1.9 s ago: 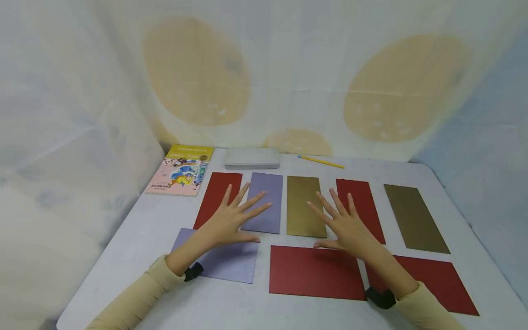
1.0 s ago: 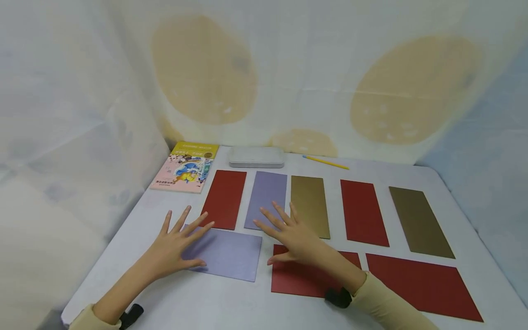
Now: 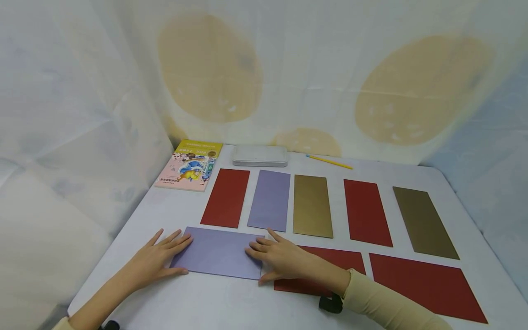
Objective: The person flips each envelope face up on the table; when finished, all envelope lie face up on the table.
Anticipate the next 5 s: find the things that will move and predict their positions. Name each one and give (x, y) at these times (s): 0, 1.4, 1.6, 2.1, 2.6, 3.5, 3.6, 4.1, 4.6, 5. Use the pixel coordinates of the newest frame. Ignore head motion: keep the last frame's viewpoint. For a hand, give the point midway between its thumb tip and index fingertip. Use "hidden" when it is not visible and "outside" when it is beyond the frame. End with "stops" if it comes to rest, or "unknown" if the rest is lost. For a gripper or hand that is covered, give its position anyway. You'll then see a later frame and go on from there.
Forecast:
lavender envelope: (219, 252) (224, 247) (226, 245) (227, 235) (225, 233) (223, 252) stops
left hand: (192, 255) (189, 239) (188, 233) (187, 229) (191, 225) (194, 238) (195, 238) (194, 245) (193, 254) (194, 253)
right hand: (253, 267) (261, 252) (262, 247) (264, 226) (264, 224) (262, 241) (263, 242) (264, 248) (262, 258) (262, 258)

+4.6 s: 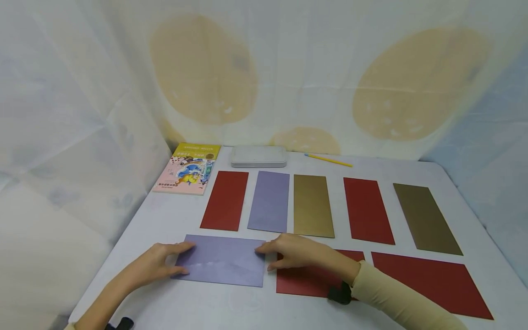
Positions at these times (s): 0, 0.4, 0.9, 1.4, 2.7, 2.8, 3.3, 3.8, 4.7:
red envelope: (321, 272) (321, 272) (321, 272) (321, 272) (321, 272) (321, 272) (322, 270) (326, 269) (327, 254)
left hand: (193, 259) (194, 258) (217, 255) (248, 259) (288, 278) (288, 277) (287, 272) (289, 268) (291, 249)
right hand: (263, 261) (263, 261) (279, 258) (303, 260) (355, 281) (356, 282) (361, 282) (371, 277) (367, 255)

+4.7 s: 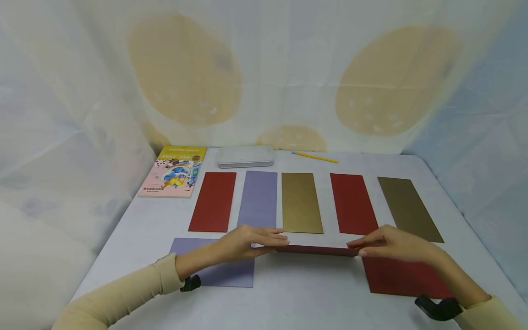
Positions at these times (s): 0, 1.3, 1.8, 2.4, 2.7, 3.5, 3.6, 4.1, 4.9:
red envelope: (316, 249) (312, 241) (311, 257) (309, 266) stops
left hand: (281, 247) (276, 230) (274, 244) (273, 252) (274, 259) (275, 270) (276, 270) (307, 275) (368, 293)
right hand: (354, 249) (351, 230) (350, 245) (348, 254) (347, 257) (346, 265) (346, 265) (363, 261) (422, 265)

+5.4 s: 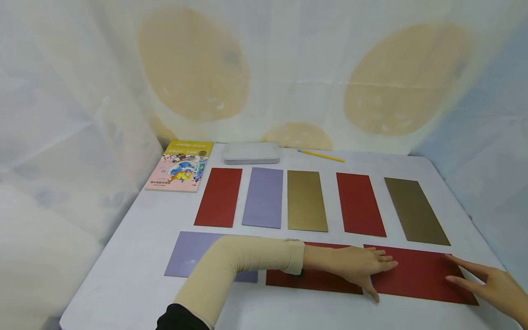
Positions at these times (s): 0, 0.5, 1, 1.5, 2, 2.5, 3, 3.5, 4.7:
red envelope: (417, 273) (418, 275) (421, 273) (426, 272) (432, 271) (428, 264) (422, 257) (419, 254) (417, 278)
left hand: (389, 283) (385, 281) (388, 279) (391, 274) (392, 269) (396, 264) (390, 252) (383, 240) (374, 257)
right hand: (448, 264) (446, 270) (461, 273) (480, 274) (487, 262) (481, 250) (471, 239) (470, 244) (456, 266)

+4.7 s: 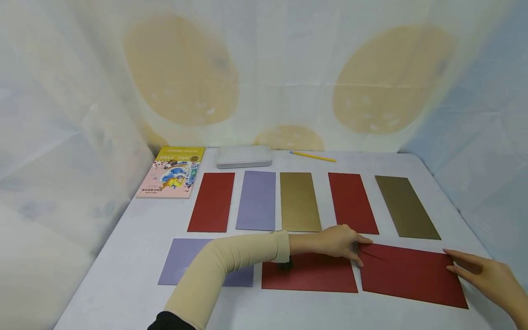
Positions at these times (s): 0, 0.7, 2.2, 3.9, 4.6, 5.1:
left hand: (368, 256) (364, 266) (408, 223) (395, 231) (397, 222) (400, 223)
right hand: (447, 260) (440, 268) (430, 203) unknown

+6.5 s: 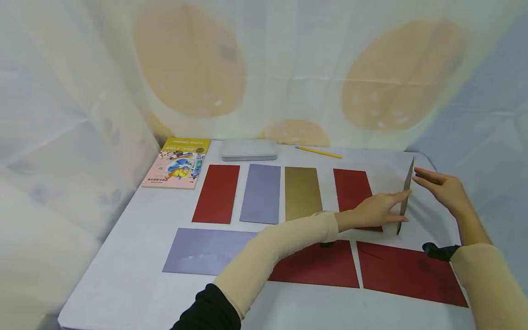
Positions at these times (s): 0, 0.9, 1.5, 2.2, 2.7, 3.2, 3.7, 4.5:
dark gold envelope: (406, 195) (398, 200) (404, 203) stops
left hand: (410, 206) (391, 209) (396, 221) (395, 227) (395, 232) (385, 225) (359, 215) (350, 216)
right hand: (417, 174) (408, 203) (412, 203) (417, 215) (416, 217) (407, 207) (378, 184) (361, 172)

